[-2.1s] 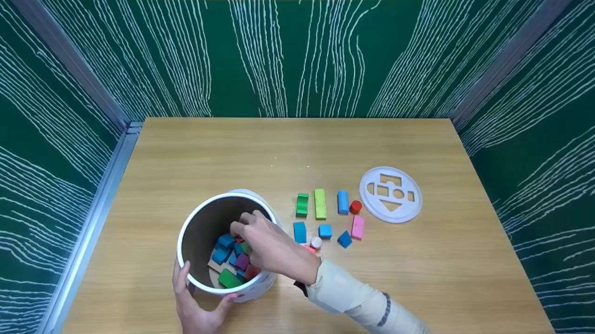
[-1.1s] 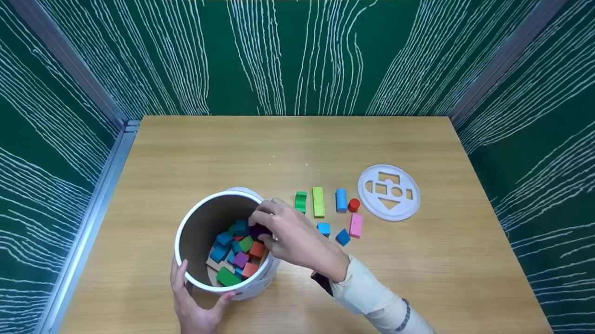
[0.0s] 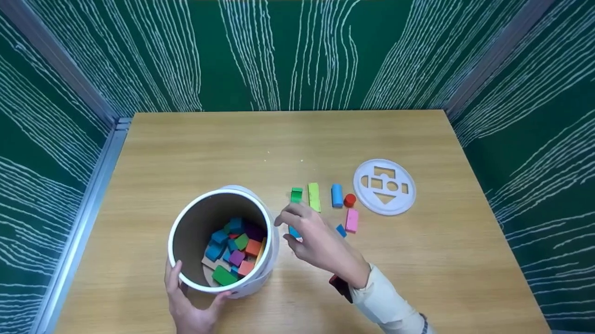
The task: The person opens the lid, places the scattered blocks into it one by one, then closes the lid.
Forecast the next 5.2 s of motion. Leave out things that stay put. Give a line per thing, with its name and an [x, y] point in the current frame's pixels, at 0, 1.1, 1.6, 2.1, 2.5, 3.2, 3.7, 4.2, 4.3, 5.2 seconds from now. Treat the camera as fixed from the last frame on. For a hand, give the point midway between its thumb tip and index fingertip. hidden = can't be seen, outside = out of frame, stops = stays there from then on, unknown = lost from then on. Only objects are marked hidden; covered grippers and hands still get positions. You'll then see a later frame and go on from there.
right hand: [291, 231] [301, 241] [302, 245] [305, 247] [308, 248] stops

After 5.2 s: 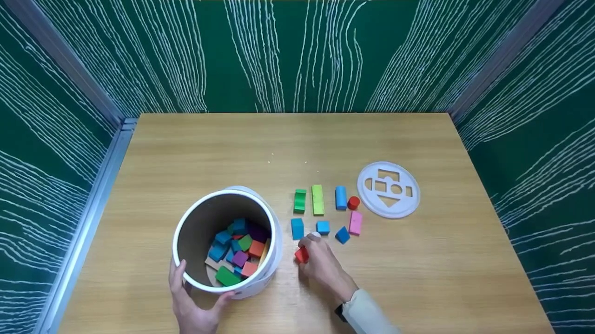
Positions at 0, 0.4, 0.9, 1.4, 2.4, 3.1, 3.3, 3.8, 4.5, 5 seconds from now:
red cube block: [301, 255] [302, 255] [305, 247] [306, 238] [303, 229] [296, 225] [290, 224] [281, 224] [265, 228] [257, 231]
right hand: [311, 253] [311, 253] [312, 246] [313, 237] [311, 228] [303, 224] [297, 224] [287, 224] [272, 228] [265, 231]

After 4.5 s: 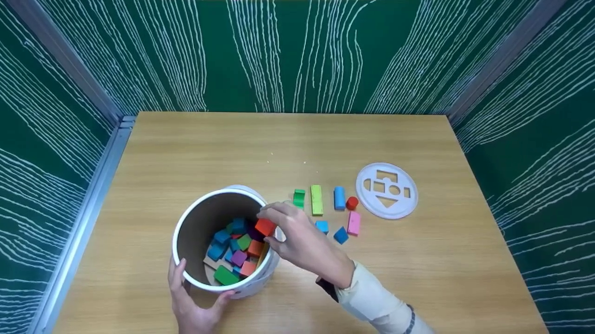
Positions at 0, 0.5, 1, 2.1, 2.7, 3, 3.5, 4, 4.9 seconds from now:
red cube block: [266, 226] [257, 230] [254, 232] hidden hidden hidden hidden [263, 254] [263, 254]
right hand: [272, 227] [265, 230] [262, 231] [259, 240] [258, 237] [258, 235] [271, 230] [287, 226] [304, 225]

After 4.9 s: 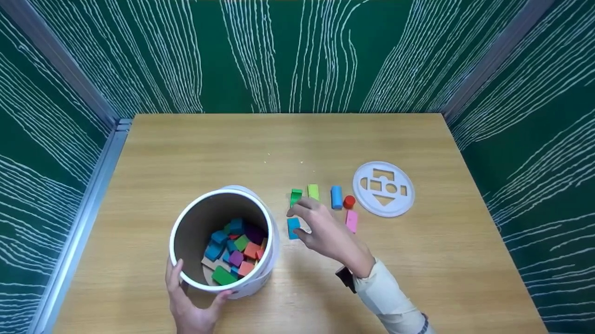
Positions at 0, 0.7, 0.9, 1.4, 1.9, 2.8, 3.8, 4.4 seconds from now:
right hand: [301, 224] [313, 227] [315, 229] [315, 233] [317, 234] [317, 238] stops

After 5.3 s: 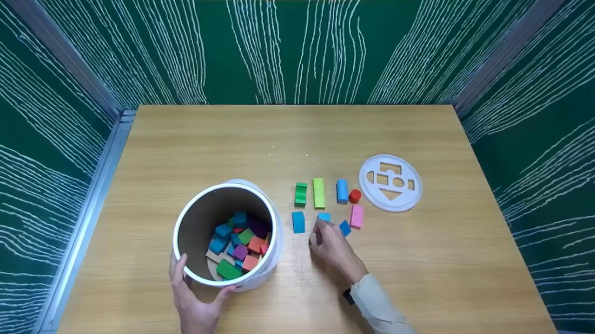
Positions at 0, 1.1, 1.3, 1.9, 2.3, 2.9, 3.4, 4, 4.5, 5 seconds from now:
natural wood cylinder block: [315, 238] [315, 236] [315, 235] [314, 232] [314, 229] [308, 223] [301, 216] [290, 214] [282, 215] [271, 219]
right hand: [324, 234] [325, 234] [325, 232] [327, 228] [321, 229] [315, 224] [309, 219] [299, 216] [288, 218] [280, 221]

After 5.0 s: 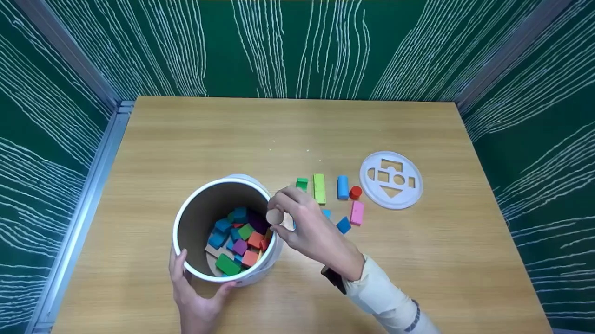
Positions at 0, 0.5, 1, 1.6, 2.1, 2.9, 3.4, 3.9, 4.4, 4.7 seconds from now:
natural wood cylinder block: [274, 217] [263, 222] [250, 229] [243, 233] [243, 235] hidden hidden hidden hidden hidden
right hand: [282, 218] [270, 222] [258, 231] [254, 237] [255, 239] [252, 239] [256, 235] [265, 228] [273, 222] [279, 218]

